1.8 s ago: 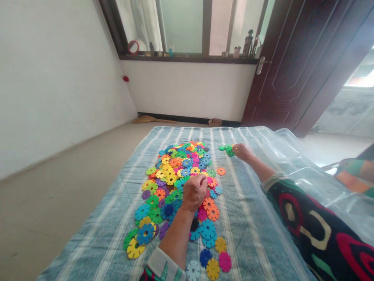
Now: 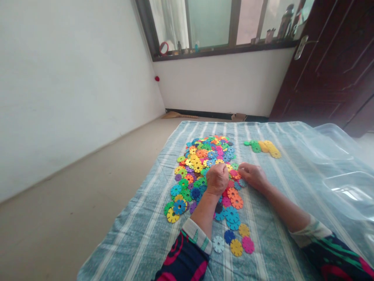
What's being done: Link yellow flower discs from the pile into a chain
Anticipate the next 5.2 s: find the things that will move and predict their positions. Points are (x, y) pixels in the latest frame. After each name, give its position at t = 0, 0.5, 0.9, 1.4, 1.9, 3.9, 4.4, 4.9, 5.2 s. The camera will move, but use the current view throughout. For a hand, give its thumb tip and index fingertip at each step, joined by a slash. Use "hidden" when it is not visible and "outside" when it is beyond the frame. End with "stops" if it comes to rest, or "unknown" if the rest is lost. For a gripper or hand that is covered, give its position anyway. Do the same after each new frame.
yellow flower disc: hidden (222, 182) (222, 182) (221, 182) (233, 181) hidden (280, 151) (277, 152) (277, 152)
left hand: (223, 168)/(226, 173) (217, 163)/(220, 167) (218, 169)/(219, 171) (223, 182)/(217, 182) (230, 179)/(228, 184) (209, 171)/(208, 168) stops
right hand: (240, 170)/(238, 172) (243, 172)/(241, 172) (243, 175)/(241, 175) (243, 174)/(241, 176) (232, 182)/(228, 179) unknown

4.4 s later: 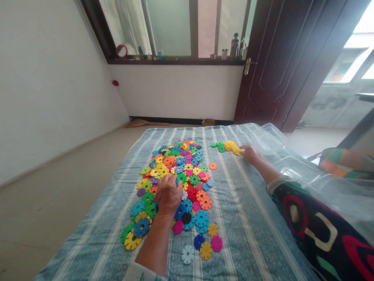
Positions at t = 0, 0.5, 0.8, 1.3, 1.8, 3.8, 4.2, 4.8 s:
yellow flower disc: (196, 171) (196, 171) (196, 171) (196, 171) (196, 171) hidden hidden (238, 152)
right hand: (240, 152)/(240, 148) (237, 154)/(241, 154) (236, 154)/(239, 151) (238, 154)/(241, 151) (201, 169)/(202, 170) unknown

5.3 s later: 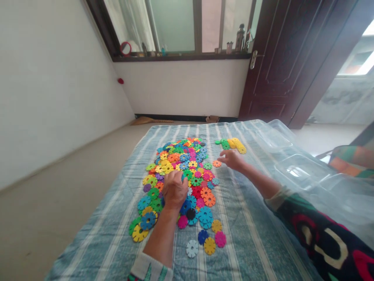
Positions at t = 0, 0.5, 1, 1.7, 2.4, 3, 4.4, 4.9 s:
yellow flower disc: hidden (192, 173) (192, 173) (191, 174) (212, 152) (243, 150) hidden (241, 152)
right hand: (219, 159)/(221, 157) (210, 178)/(207, 176) (210, 179)/(208, 174) (193, 176)/(195, 173) (213, 151)/(215, 152) (243, 148)/(244, 148) (232, 153)/(233, 150) (194, 167)/(192, 162)

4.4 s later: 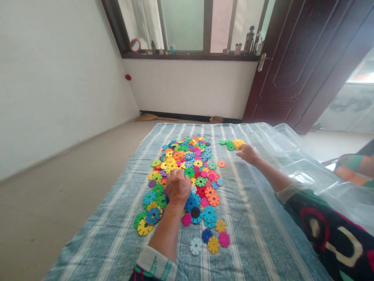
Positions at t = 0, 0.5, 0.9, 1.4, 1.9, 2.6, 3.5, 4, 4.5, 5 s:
yellow flower disc: (198, 164) (198, 162) (201, 165) (247, 152) (248, 153) hidden (247, 154) (247, 154) (247, 154) hidden
yellow flower disc: hidden hidden hidden hidden hidden (182, 165) (184, 166) (186, 165) (194, 156) (248, 151)
right hand: (236, 154)/(237, 151) (198, 166)/(196, 160) (202, 161)/(200, 162) (248, 151)/(247, 151) (246, 152)/(246, 150) (233, 156)/(232, 154) (189, 168)/(184, 164) (190, 171)/(186, 165) (192, 153)/(197, 154) (247, 149)/(248, 150)

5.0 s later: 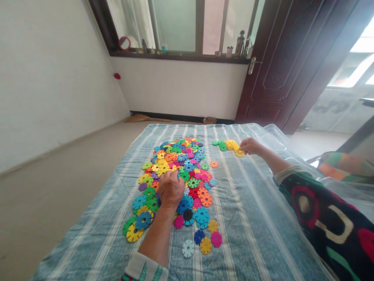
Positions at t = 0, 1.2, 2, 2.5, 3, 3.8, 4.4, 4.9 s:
right hand: (239, 150)/(240, 151) (236, 157)/(243, 156) (235, 155)/(243, 155) (236, 157)/(245, 157) (236, 157)/(244, 157) (190, 161)/(189, 156) (182, 159)/(184, 158) (184, 164)/(184, 164)

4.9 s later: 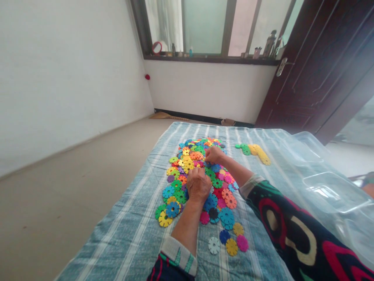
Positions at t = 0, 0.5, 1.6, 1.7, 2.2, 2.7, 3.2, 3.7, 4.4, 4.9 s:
yellow flower disc: hidden (206, 162) (268, 158) (269, 158) (267, 160) (267, 161) (269, 162) (269, 162) hidden hidden
yellow flower disc: hidden (186, 150) (186, 150) (186, 150) (186, 150) (186, 150) (186, 150) (190, 153) (226, 152) (268, 160)
right hand: (207, 160)/(206, 160) (202, 163)/(211, 165) (268, 156)/(269, 157) (268, 157)/(269, 159) (266, 159)/(267, 157) (264, 164)/(268, 160) (228, 161)/(230, 161) (191, 163)/(191, 161) (228, 152)/(228, 153) (267, 160)/(268, 160)

